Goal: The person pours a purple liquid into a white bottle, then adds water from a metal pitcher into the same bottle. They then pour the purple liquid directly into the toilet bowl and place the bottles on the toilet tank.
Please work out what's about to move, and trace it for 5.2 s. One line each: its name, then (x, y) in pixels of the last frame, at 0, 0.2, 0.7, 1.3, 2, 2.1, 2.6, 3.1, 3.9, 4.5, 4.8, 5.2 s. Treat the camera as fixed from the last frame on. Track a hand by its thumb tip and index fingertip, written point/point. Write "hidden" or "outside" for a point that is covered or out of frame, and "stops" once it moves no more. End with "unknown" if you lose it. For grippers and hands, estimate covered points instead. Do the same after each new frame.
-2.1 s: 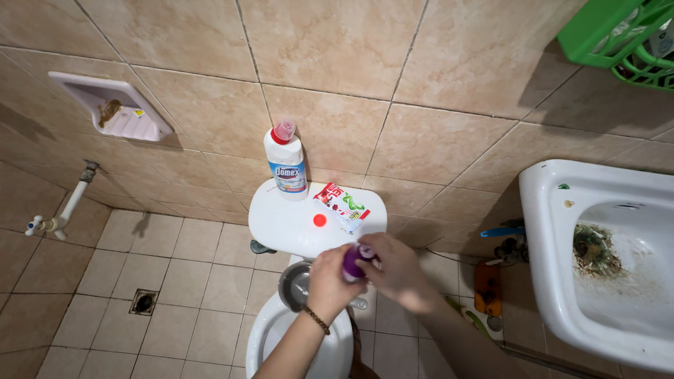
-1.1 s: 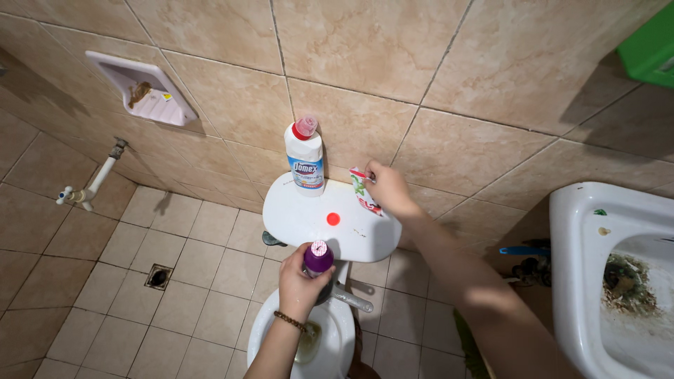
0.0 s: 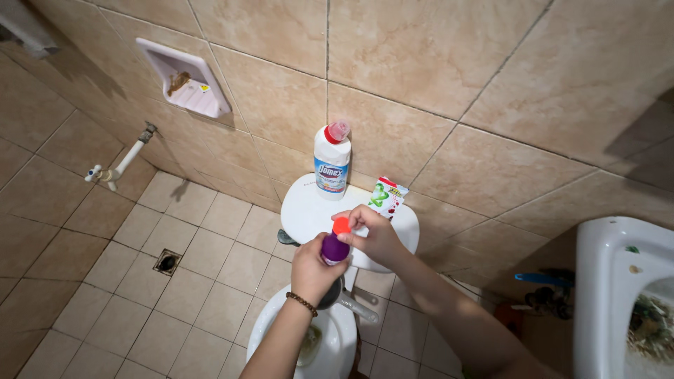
purple bottle: (334, 251) (341, 253) (331, 266) outside outside outside outside (320, 362) outside (297, 369) outside (336, 364)
red bottle cap: (341, 225) (351, 228) (368, 222) (366, 343) outside outside outside outside outside outside outside outside
left hand: (350, 260)/(333, 243) (354, 266)/(337, 243) (344, 279)/(332, 251) outside outside outside outside (325, 353)/(318, 359) (351, 374)/outside (299, 356)/(294, 369) outside (338, 354)/(331, 362)
right hand: (343, 235)/(353, 226) (351, 238)/(353, 221) (370, 222)/(361, 208) (371, 334)/(361, 335) outside outside outside outside outside outside outside outside

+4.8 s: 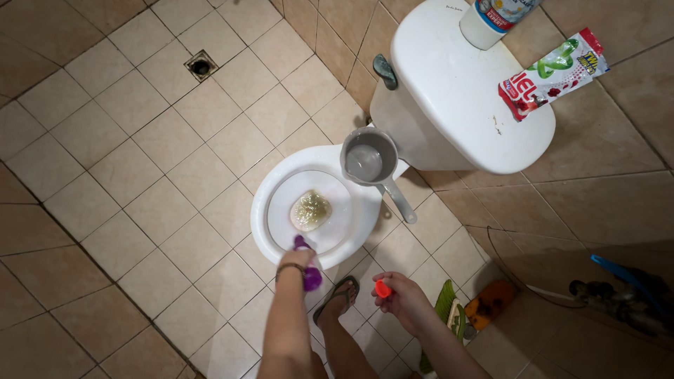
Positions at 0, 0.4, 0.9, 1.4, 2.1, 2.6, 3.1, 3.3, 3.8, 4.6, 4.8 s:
purple bottle: (306, 264) (338, 248) (300, 247) (335, 250) (397, 272) (437, 176) (463, 114) (481, 92) (505, 54) (513, 39) (513, 39)
red bottle cap: (382, 288) (388, 293) (378, 269) (362, 239) (484, 239) (507, 163) (539, 83) (542, 55) (541, 26) outside outside
Ariel detergent sachet: (552, 75) (552, 75) (552, 75) (552, 75) (552, 75) (552, 75) (552, 75) (552, 75) (552, 75) (475, 109) (479, 122)
left hand: (312, 253)/(304, 254) (345, 240)/(332, 246) (312, 250)/(294, 244) (347, 267)/(333, 233) (404, 289)/(423, 257) (430, 208)/(429, 158) (457, 139)/(456, 84) (472, 121)/(468, 75) (429, 121)/(409, 76) (426, 129)/(421, 101) (430, 140)/(429, 113)
right hand: (386, 280)/(376, 279) (392, 285)/(381, 284) (379, 267)/(373, 257) (358, 240)/(348, 223) (475, 232)/(450, 214) (472, 132)/(493, 138) (503, 111)/(506, 80) (510, 81)/(516, 62) (518, 55)/(517, 36) (470, 112)/(468, 108) (474, 128)/(476, 125)

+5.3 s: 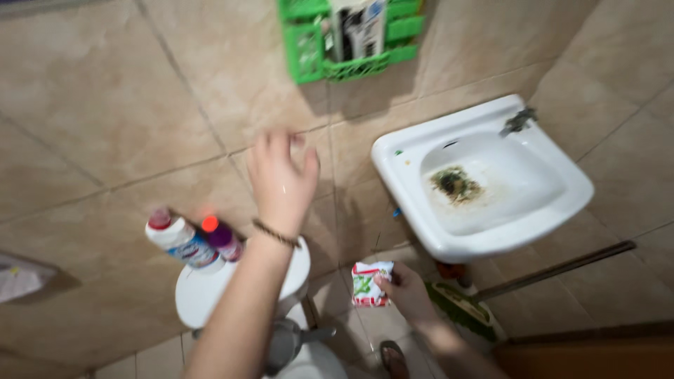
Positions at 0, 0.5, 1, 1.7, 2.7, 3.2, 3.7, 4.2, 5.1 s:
Ariel detergent sachet: (372, 284) (437, 232) (473, 181) (466, 165) (491, 150) (458, 189) (446, 195) (440, 183) (444, 179)
small white soap carton: (360, 28) (373, 19) (402, 65) (429, 151) (445, 139) (434, 172) (426, 174) (407, 168) (410, 167)
small black clip: hidden hidden hidden (435, 201) (444, 189) (384, 151) hidden hidden hidden
left hand: (310, 153)/(296, 141) (351, 12)/outside (364, 73)/(361, 66) (399, 165)/(391, 132) (444, 196)/(440, 184) (389, 161)/(383, 155) (433, 166)/(435, 152) (333, 45)/(326, 44) (333, 65)/(325, 66)
right hand: (376, 277)/(372, 271) (438, 229)/(432, 226) (473, 177)/(466, 169) (465, 158)/(464, 153) (484, 140)/(479, 139) (457, 185)/(456, 181) (443, 194)/(440, 189) (436, 181)/(432, 178) (438, 175)/(437, 170)

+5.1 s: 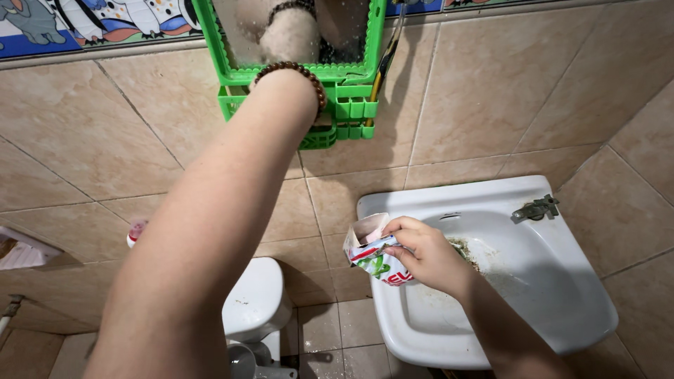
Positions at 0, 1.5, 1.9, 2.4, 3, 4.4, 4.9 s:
Ariel detergent sachet: (381, 261) (356, 235) (351, 233) (353, 232) (341, 231) (354, 252) (357, 248)
small white soap carton: (365, 234) (345, 202) (341, 202) (342, 200) (331, 199) (347, 218) (351, 215)
left hand: (300, 122)/(297, 119) (301, 117)/(291, 121) (319, 119)/(309, 122) (311, 118)/(299, 120) (264, 88)/(299, 69) (325, 125)/(320, 135) (330, 127)/(324, 134)
right hand: (389, 250)/(391, 245) (363, 222)/(362, 216) (358, 221)/(361, 217) (359, 220)/(366, 217) (349, 220)/(350, 213) (361, 240)/(364, 235) (366, 238)/(369, 233)

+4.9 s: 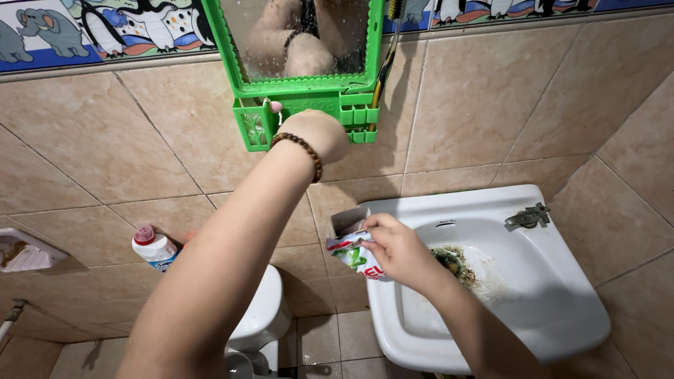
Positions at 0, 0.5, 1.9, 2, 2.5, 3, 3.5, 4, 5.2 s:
Ariel detergent sachet: (357, 255) (362, 247) (352, 259) (352, 259) (349, 254) (346, 248) (348, 254) (348, 271) (344, 260)
small white soap carton: (351, 222) (358, 208) (342, 225) (342, 225) (340, 220) (338, 216) (336, 227) hidden (325, 252)
pale plastic wrapper with pink tip: (255, 126) (255, 126) hidden hidden (239, 77) (279, 38) (331, 218) hidden (321, 231)
left hand: (331, 139)/(325, 145) (347, 221)/(347, 215) (268, 93)/(261, 92) (270, 83)/(259, 92) outside/(236, 14) outside/(242, 19) (330, 182)/(322, 180) (341, 237)/(343, 229) (324, 275)/(317, 247)
right hand: (366, 245)/(368, 240) (368, 234)/(364, 224) (359, 247)/(357, 237) (360, 246)/(358, 239) (356, 242)/(356, 234) (354, 237)/(353, 229) (356, 242)/(356, 235) (360, 256)/(359, 254) (351, 244)/(347, 239)

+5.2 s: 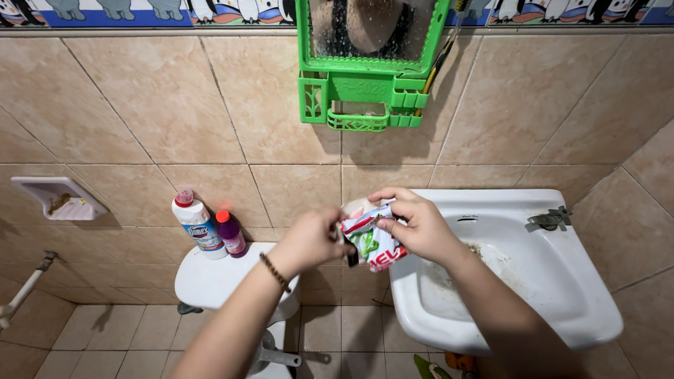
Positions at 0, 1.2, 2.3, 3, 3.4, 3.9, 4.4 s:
Ariel detergent sachet: (374, 238) (362, 89) (362, 89) (362, 89) hidden hidden hidden
small white soap carton: (353, 232) (348, 285) (337, 296) (312, 336) (320, 341) (327, 329) outside
small green scrap: hidden (402, 208) (402, 208) (399, 225) (398, 232) (359, 276) (339, 369)
left hand: (350, 253)/(345, 226) (342, 294)/(330, 280) (334, 307)/(323, 295) (307, 348)/(299, 336) (316, 353)/(307, 337) (322, 349)/(314, 325) outside/(328, 359)
right hand: (381, 225)/(377, 220) (391, 66)/(395, 59) (435, 67)/(450, 64) (411, 216)/(406, 211) (397, 238)/(396, 229) (368, 279)/(361, 272) (347, 377)/(344, 370)

